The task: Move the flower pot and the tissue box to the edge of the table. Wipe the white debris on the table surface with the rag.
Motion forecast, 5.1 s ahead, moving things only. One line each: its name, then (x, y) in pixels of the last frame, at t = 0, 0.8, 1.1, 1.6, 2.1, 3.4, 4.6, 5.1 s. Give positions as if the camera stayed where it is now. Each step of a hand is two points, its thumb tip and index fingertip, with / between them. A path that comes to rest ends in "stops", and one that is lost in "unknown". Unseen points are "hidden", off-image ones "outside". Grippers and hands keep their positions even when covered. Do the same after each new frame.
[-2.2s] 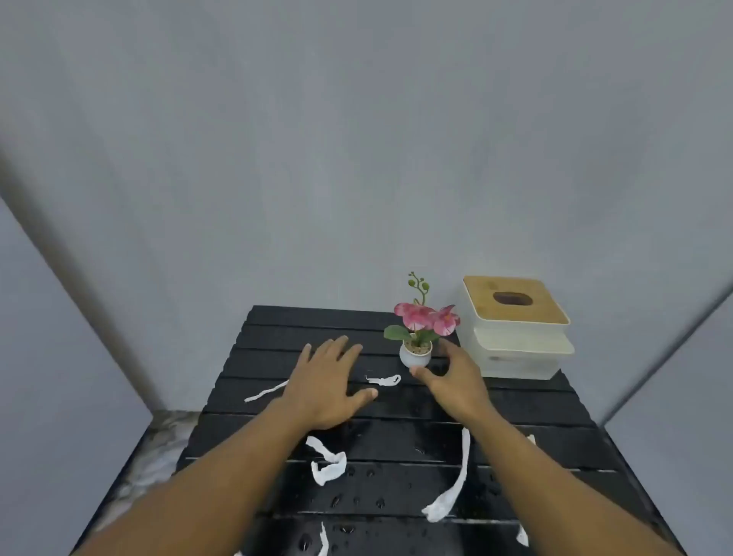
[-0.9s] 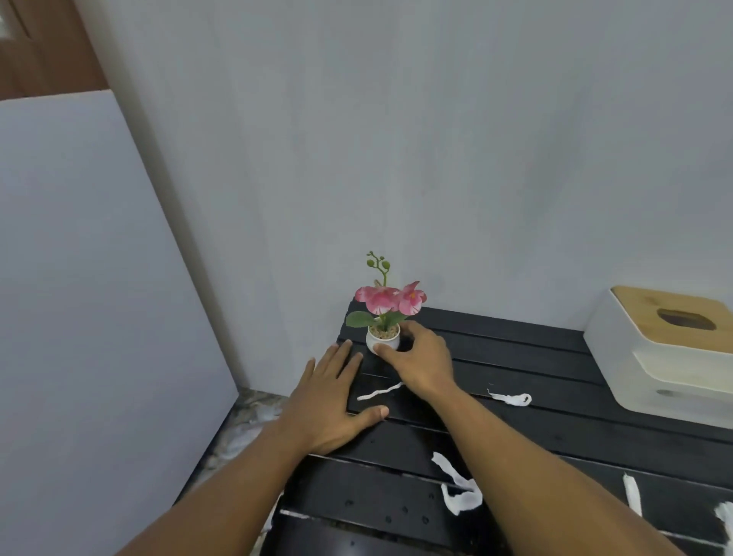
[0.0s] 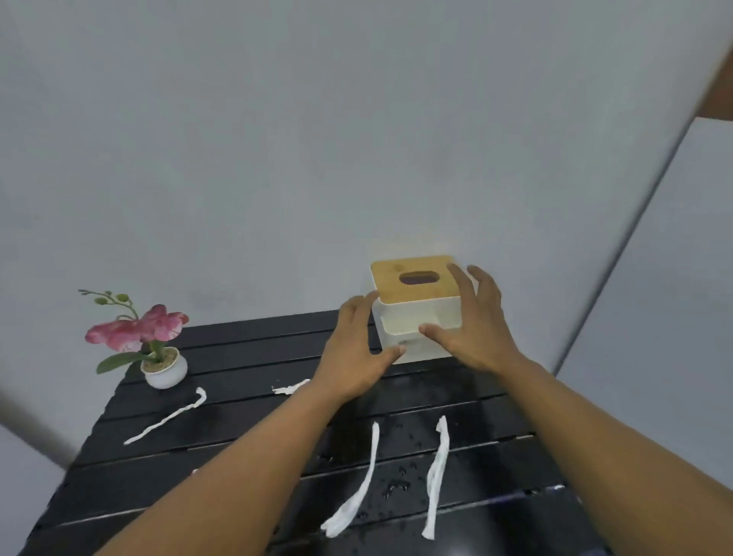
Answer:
white tissue box with wooden lid: (418, 307) (336, 301) (271, 314) (263, 327) stops
left hand: (406, 345)/(379, 289) (297, 335)/(285, 291) (227, 354)/(216, 311) (221, 368)/(211, 324) (241, 404)/(213, 340) outside outside outside
right hand: (421, 324)/(454, 264) (355, 333)/(373, 285) (292, 342)/(302, 297) (280, 358)/(294, 311) (304, 403)/(328, 324) outside outside outside

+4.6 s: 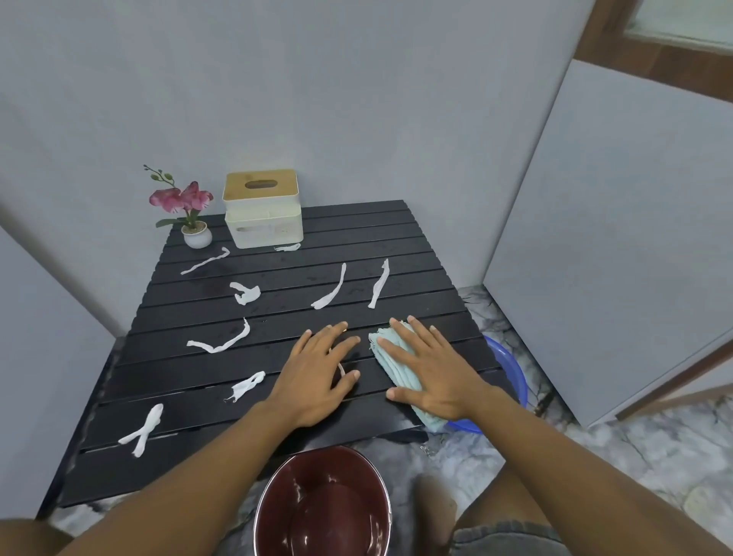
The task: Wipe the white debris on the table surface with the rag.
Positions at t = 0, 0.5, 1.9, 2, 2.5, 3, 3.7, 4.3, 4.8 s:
light blue rag: (401, 369) (398, 356) (400, 356) (404, 352) (428, 328) (429, 317) (425, 354) (428, 356) (450, 310)
left hand: (354, 369)/(356, 336) (344, 366)/(340, 328) (337, 363)/(338, 334) (336, 364)/(339, 333) (338, 361)/(337, 331) (334, 360)/(336, 330) (332, 364)/(336, 332) (331, 364)/(337, 334) (326, 339)/(329, 303)
right hand: (385, 388)/(378, 334) (364, 370)/(376, 318) (386, 363)/(379, 346) (394, 360)/(386, 343) (418, 335)/(410, 319) (420, 320)/(419, 304) (415, 367)/(409, 344) (421, 370)/(414, 347) (445, 311)/(442, 296)

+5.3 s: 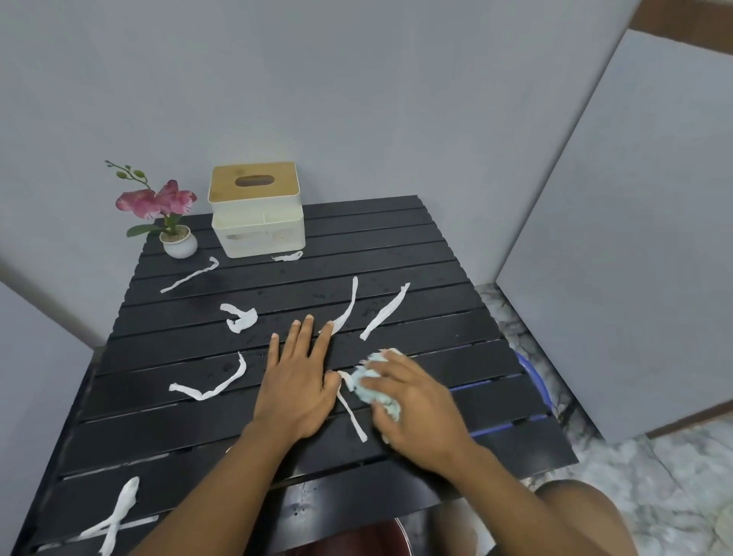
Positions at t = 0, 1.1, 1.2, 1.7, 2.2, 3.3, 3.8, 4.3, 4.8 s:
light blue rag: (376, 382) (423, 299) (381, 312) (437, 273) (410, 303) (366, 270) (421, 251) (381, 285) (335, 289)
twisted white tissue strip: (386, 312) (386, 312) (361, 326) (353, 388) stops
left hand: (330, 368)/(327, 319) (341, 362)/(329, 322) (341, 354)/(324, 309) (315, 313)/(313, 282) (311, 309)/(311, 281) (319, 295)/(314, 267) (317, 299)/(315, 266) stops
right hand: (381, 402)/(359, 379) (425, 308)/(420, 296) (378, 326)/(369, 310) (437, 280)/(435, 266) (411, 313)/(393, 290) (366, 277)/(359, 263) (422, 257)/(418, 249) (383, 290)/(369, 276) (335, 297)/(322, 277)

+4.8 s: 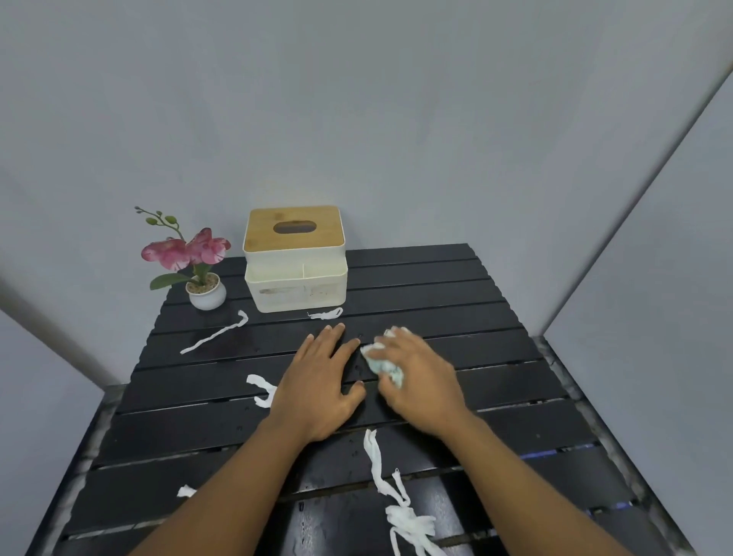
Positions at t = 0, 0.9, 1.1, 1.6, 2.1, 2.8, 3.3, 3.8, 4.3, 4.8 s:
white tissue box with wooden lid: (295, 259) (295, 259) (295, 259) (295, 259) (295, 259) (295, 259) (295, 259) (295, 259) (298, 256) (304, 242)
light blue rag: (384, 362) (400, 314) (430, 334) (372, 299) (444, 263) (436, 267) (368, 321) (412, 309) (376, 300) (376, 300)
left hand: (362, 379)/(358, 331) (384, 343)/(379, 310) (385, 344)/(374, 308) (384, 343)/(371, 310) (369, 342)/(357, 307) (352, 346)/(349, 304) (353, 348)/(349, 311) (342, 349)/(341, 309) (291, 310)/(271, 244) (294, 292)/(271, 233)
right hand: (383, 373)/(368, 347) (400, 326)/(386, 306) (430, 342)/(412, 322) (371, 306)/(357, 292) (443, 267)/(443, 258) (434, 267)/(431, 258) (367, 335)/(350, 314) (409, 304)/(403, 292) (373, 304)/(368, 286) (374, 303)/(369, 286)

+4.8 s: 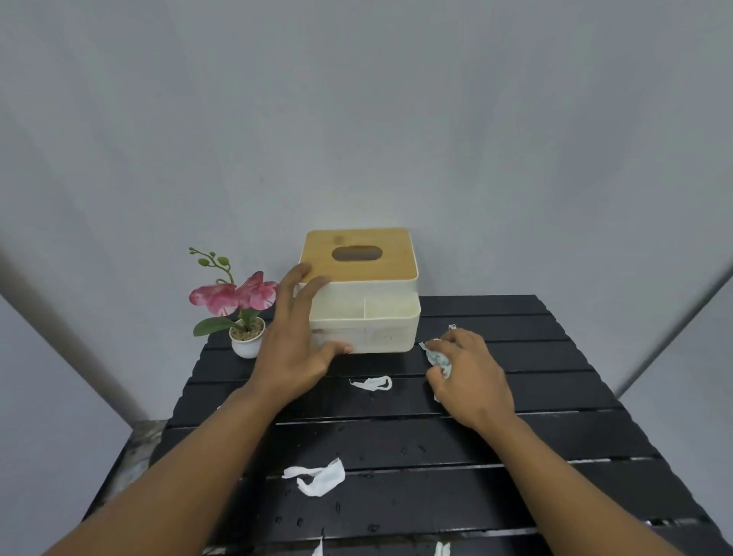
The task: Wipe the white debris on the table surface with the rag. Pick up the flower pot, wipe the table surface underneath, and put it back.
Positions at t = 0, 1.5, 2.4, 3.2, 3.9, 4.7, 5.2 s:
white tissue box with wooden lid: (361, 290) (359, 219) (369, 261) (367, 309) stops
light blue rag: (439, 361) (309, 410) (438, 359) (473, 390) (484, 402) (264, 409) (216, 404)
left hand: (348, 348)/(328, 281) (346, 271)/(316, 188) (358, 315)/(334, 243) (355, 357)/(339, 302) (498, 423)/(483, 379) (284, 401)/(302, 374) (228, 399)/(231, 362)
right hand: (436, 364)/(429, 342) (314, 411)/(287, 402) (435, 361)/(424, 342) (466, 338)/(456, 323) (505, 370)/(497, 343) (382, 387)/(364, 378) (226, 354)/(227, 339)

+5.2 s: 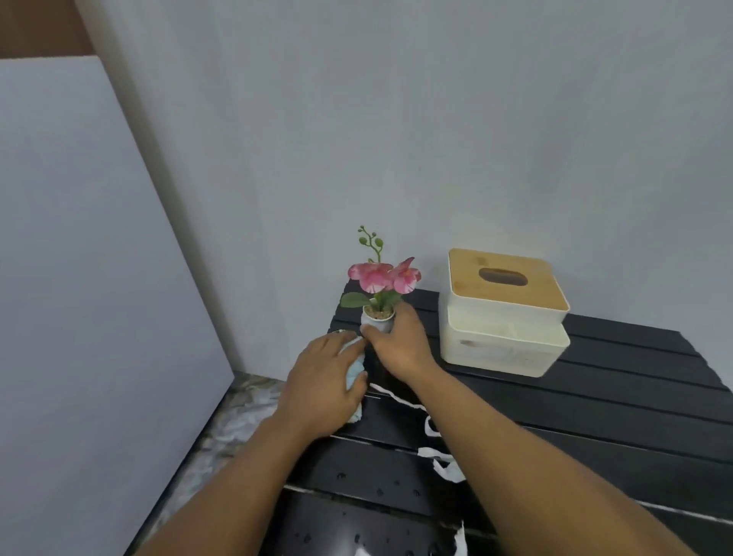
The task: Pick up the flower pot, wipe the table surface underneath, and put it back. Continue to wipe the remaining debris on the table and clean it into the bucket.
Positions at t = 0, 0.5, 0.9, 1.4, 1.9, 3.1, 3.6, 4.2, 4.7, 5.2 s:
pink orchid in white pot: (379, 302) (403, 220) (421, 213) (431, 214) (415, 225) (378, 298) stops
light blue rag: (354, 373) (384, 329) (381, 332) (405, 371) (408, 319) (366, 390) (393, 422) (462, 473) (417, 528) (338, 541)
V-shaped white tissue strip: (460, 542) (460, 542) (460, 542) (460, 542) (460, 542) (460, 542) (460, 542) (460, 542) outside outside
left hand: (364, 371)/(365, 337) (395, 329)/(401, 302) (389, 329)/(397, 302) (413, 379)/(427, 354) (413, 318)/(410, 301) (371, 389)/(377, 354) (397, 411)/(394, 377) (453, 468)/(464, 421) (413, 544)/(412, 480) outside/(335, 497)
right hand: (365, 329)/(368, 315) (382, 248)/(398, 236) (405, 240)/(416, 230) (415, 240)/(423, 229) (399, 251)/(409, 239) (455, 402)/(450, 372) (595, 470)/(570, 429) (591, 477)/(572, 432) outside outside

